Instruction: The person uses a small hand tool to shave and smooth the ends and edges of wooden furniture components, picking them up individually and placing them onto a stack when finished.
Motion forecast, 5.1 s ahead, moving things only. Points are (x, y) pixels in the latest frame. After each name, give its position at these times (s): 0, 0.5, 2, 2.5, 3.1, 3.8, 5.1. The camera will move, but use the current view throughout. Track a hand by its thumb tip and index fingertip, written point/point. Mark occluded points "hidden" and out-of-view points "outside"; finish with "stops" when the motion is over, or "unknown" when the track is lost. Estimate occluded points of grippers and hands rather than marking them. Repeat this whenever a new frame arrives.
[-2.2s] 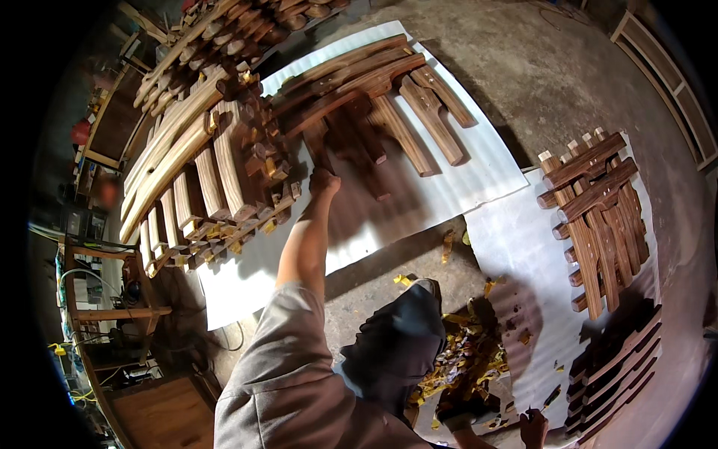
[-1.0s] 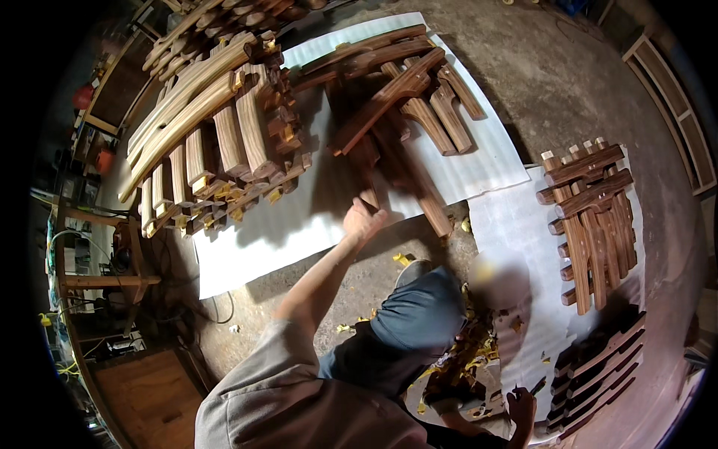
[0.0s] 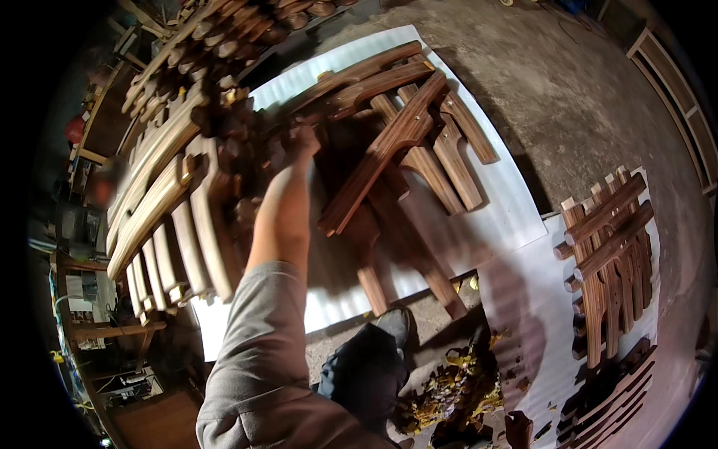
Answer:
small metal utility knife: hidden hidden (511, 436) outside outside outside outside
curved dark wooden furniture leg: (384, 152) (384, 152) (384, 152) (446, 192) (538, 244) (550, 441) (536, 359)
curved dark wooden furniture leg: (361, 92) (367, 89) (413, 163) (414, 190) stops
curved dark wooden furniture leg: (350, 74) (357, 71) (395, 141) (397, 182) stops
left hand: (319, 137)/(301, 111) (293, 133)/(288, 96) (372, 233)/(349, 183) (450, 237)/(439, 187) (533, 286)/(540, 249) outside/(533, 445) (580, 360)/(574, 353)
right hand: (507, 418)/(510, 416) (496, 412)/(502, 409) (506, 436)/(513, 431) outside outside outside outside

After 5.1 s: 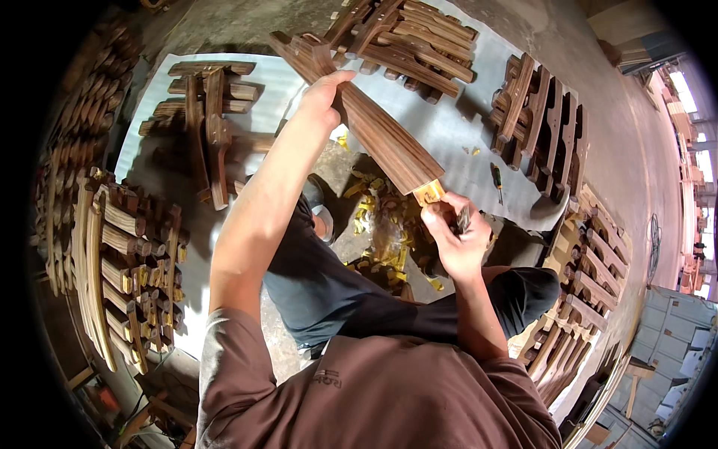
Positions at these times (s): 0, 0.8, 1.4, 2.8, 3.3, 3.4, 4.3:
small metal utility knife: (463, 220) (425, 225) (459, 180) (527, 177) (523, 206) (525, 194) (514, 176)
curved dark wooden furniture leg: (357, 112) (325, 89) (330, 98) (379, 137) (384, 157) (384, 159) (363, 155)
strip of yellow masking tape: (429, 193) (427, 167) (437, 162) (492, 145) (490, 167) (481, 175) (480, 151)
left hand: (353, 68)/(349, 72) (316, 57)/(293, 58) (321, 63)/(309, 62) (414, 151)/(440, 104) (415, 174)/(445, 129) (410, 187)/(446, 143) (404, 166)/(434, 117)
right hand: (427, 215)/(438, 195) (425, 177)/(418, 179) (427, 165)/(435, 156) (496, 164)/(503, 167) (499, 189)/(505, 195) (505, 180)/(511, 186) (484, 164)/(492, 169)

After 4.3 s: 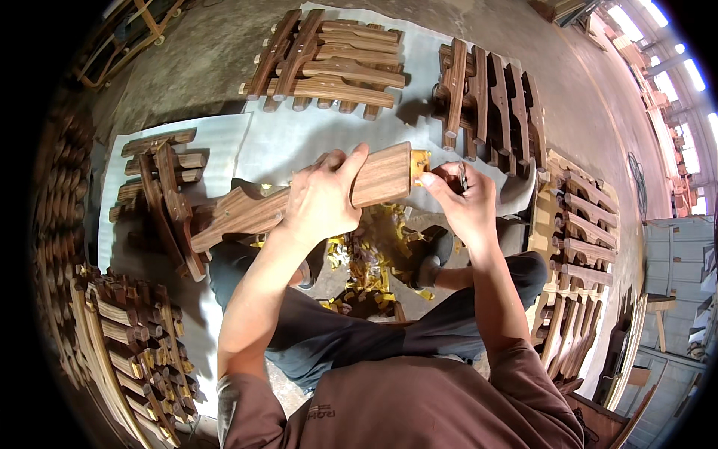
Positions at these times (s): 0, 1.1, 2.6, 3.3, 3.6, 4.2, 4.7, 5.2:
small metal utility knife: (462, 180) (473, 225) (438, 260) (465, 246) (493, 213) (436, 240) (430, 260) (408, 239)
curved dark wooden furniture leg: (309, 200) (298, 219) (299, 213) (294, 195) (302, 195) (303, 189) (286, 192) (257, 184)
strip of yellow masking tape: (420, 165) (420, 197) (409, 231) (416, 222) (441, 194) (403, 219) hidden hidden
left hand: (348, 201)/(363, 144) (345, 216)/(366, 174) (335, 234)/(366, 196) (336, 199)/(350, 157) (342, 202)/(356, 157) (348, 196)/(364, 158) (345, 196)/(359, 150) (211, 131)/(182, 126)
right hand: (426, 178)/(438, 179) (481, 218)/(491, 214) (438, 234)/(426, 223) (433, 248)/(424, 225) (459, 206)/(454, 204) (415, 220)/(427, 224) (427, 247)/(429, 250) (411, 236)/(421, 232)

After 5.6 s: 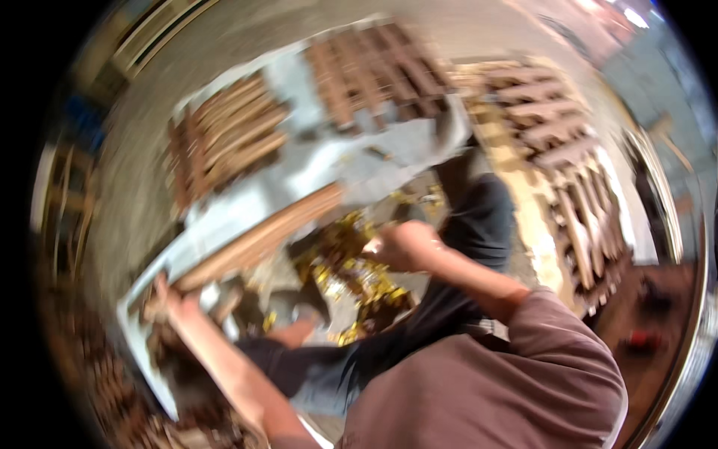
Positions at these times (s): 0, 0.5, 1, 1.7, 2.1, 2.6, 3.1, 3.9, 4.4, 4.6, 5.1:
small metal utility knife: (375, 246) (363, 177) (517, 134) hidden hidden hidden (367, 161) (272, 189) (249, 217) (265, 208) (289, 197)
curved dark wooden furniture leg: (256, 242) (239, 239) (564, 80) (628, 251) (627, 254) hidden hidden hidden hidden hidden hidden
curved dark wooden furniture leg: (171, 345) (171, 345) (171, 345) (171, 345) (171, 345) (171, 345) (172, 340) (92, 336) (178, 237) (194, 229) (196, 232)
left hand: (155, 271)/(168, 259) (162, 245)/(176, 249) (176, 217)/(187, 211) (193, 207)/(198, 207) (192, 210)/(202, 206) (187, 308)/(188, 310) (230, 341)/(217, 348) (169, 280)/(159, 269) (281, 252)/(254, 227) (285, 250)/(262, 233) (284, 255)/(262, 234)
right hand: (380, 249)/(378, 240) (339, 216)/(332, 194) (513, 148)/(523, 134) (582, 266)/(579, 275) (593, 270)/(589, 282) (568, 158)/(568, 165) (361, 170)/(368, 171) (258, 211)/(249, 197) (255, 207)/(235, 199) (269, 206)/(256, 196) (270, 212)/(266, 208)

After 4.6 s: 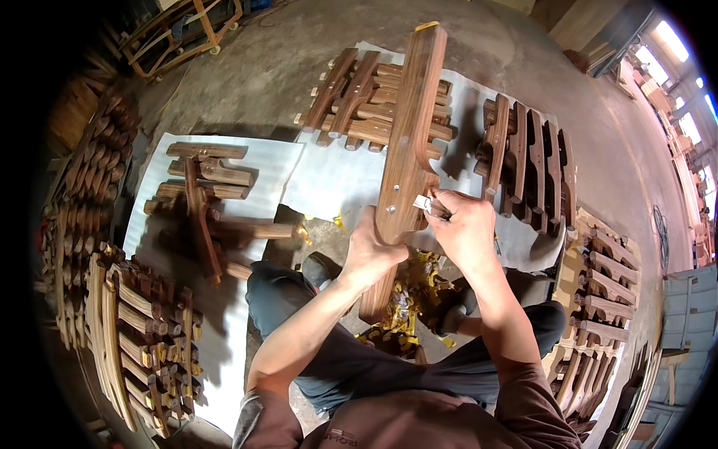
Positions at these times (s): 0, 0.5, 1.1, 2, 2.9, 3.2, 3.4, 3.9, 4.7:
small metal utility knife: (430, 205) (453, 216) (428, 210) hidden (425, 203) (436, 213) (446, 219) (509, 219) (593, 159)
curved dark wooden furniture leg: (404, 174) (396, 178) (404, 180) (396, 194) (398, 178) (415, 185) (412, 192) (406, 190) (489, 188)
left hand: (404, 246)/(392, 216) (397, 248)/(389, 216) (403, 250)/(393, 218) (385, 244)/(387, 227) (393, 247)/(384, 210) (402, 249)/(393, 211) (398, 254)/(394, 216) (397, 246)/(403, 226) (387, 246)/(382, 215)
right hand: (433, 207)/(432, 192) (428, 211)/(427, 205) (431, 212)/(430, 198) (454, 283)/(457, 272) (434, 223)/(440, 202) (447, 227)/(444, 221) (455, 227)/(450, 212) (479, 220)/(484, 221) (574, 143)/(565, 141)

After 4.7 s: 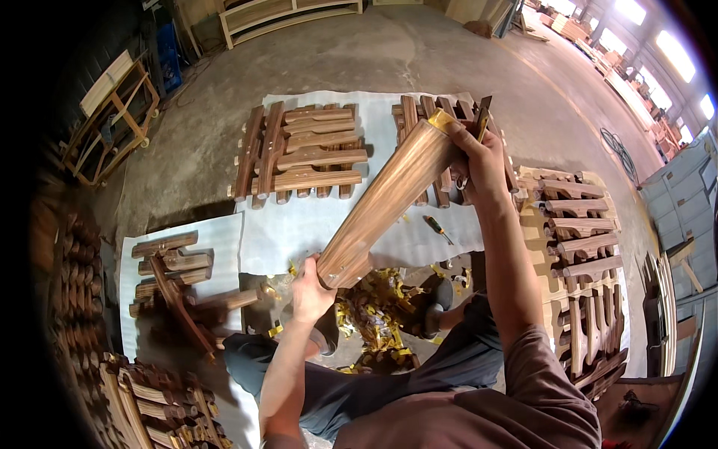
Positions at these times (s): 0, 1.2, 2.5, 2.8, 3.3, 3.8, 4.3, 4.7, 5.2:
small metal utility knife: (480, 126) (393, 263) (416, 258) (370, 269) (359, 275) (340, 278) (343, 283) (335, 281) (370, 293)
curved dark wooden furniture leg: (381, 202) (306, 257) (301, 273) (279, 285) (272, 289) (269, 292) (266, 295) (272, 299) (264, 293)
left hand: (336, 280)/(320, 256) (327, 263)/(308, 239) (342, 283)/(343, 253) (310, 287)/(308, 260) (310, 291)/(307, 268) (308, 298)/(299, 272) (312, 303)/(301, 279) (316, 307)/(313, 282) (302, 306)/(295, 272)
right hand: (453, 122)/(447, 122) (357, 267)/(357, 255) (396, 265)/(394, 262) (351, 267)/(353, 262) (338, 280)/(338, 276) (327, 282)/(329, 277) (324, 296)/(326, 286) (328, 287)/(335, 285) (348, 299)/(351, 287)

